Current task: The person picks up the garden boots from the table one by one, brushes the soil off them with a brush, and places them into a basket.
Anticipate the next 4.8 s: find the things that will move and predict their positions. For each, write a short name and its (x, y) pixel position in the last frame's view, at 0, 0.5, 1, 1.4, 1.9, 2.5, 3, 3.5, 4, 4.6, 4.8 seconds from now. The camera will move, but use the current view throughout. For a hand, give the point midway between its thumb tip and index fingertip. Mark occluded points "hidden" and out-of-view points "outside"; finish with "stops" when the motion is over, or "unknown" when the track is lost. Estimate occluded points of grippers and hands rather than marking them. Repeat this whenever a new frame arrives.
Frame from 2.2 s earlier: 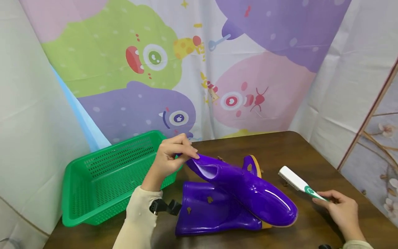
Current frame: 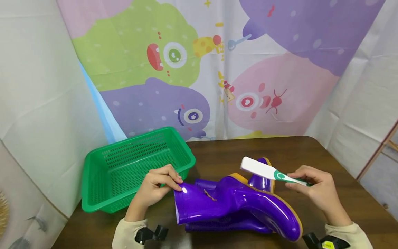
purple rubber boot with yellow sole: (231, 199) (226, 201) stops
white and green scrub brush: (272, 174) (255, 175) (236, 185) (237, 183) (224, 187) (228, 179) (228, 173) (227, 178) (228, 171) (227, 180) (230, 175)
left hand: (179, 183) (173, 184) (171, 176) stops
right hand: (281, 178) (265, 178) (247, 183) (249, 182) (235, 182) (237, 177) (237, 172) (236, 174) (238, 171) (236, 177) (238, 173)

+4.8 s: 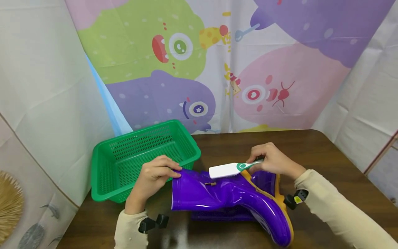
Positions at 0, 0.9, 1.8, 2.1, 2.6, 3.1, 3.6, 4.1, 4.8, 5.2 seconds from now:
white and green scrub brush: (236, 168) (229, 167) (231, 168) (240, 175) (272, 180) (268, 189) (265, 179) (295, 199) (272, 189) (263, 179)
right hand: (244, 166) (237, 162) (241, 164) (249, 172) (281, 181) (277, 191) (272, 184) (305, 200) (279, 194) (271, 184)

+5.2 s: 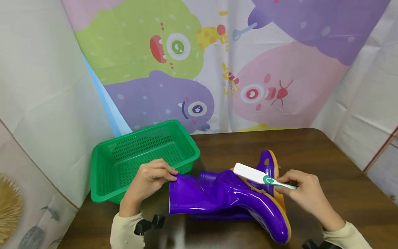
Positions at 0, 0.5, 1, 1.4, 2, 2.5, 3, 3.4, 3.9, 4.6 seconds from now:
purple rubber boot with yellow sole: (227, 194) (227, 193) (226, 194) (227, 193) (227, 193) (229, 192) (238, 190) (251, 188) (249, 181) (223, 168)
white and green scrub brush: (262, 178) (278, 191) (260, 184) (273, 176) (262, 180) (275, 177) (294, 175) (306, 172) (305, 175) (302, 176)
left hand: (173, 174) (173, 174) (174, 174) (173, 175) (174, 174) (177, 171) (188, 162) (206, 151) (224, 138) (214, 108)
right hand: (270, 183) (287, 192) (269, 187) (280, 181) (269, 183) (281, 181) (300, 181) (309, 180) (308, 182) (306, 183)

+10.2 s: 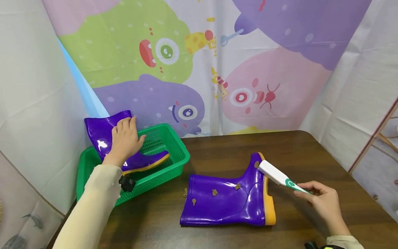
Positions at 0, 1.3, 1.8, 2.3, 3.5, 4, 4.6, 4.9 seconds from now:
left hand: (141, 126) (190, 174) (192, 186) (194, 189) (195, 188) (195, 187) (192, 181) (194, 179)

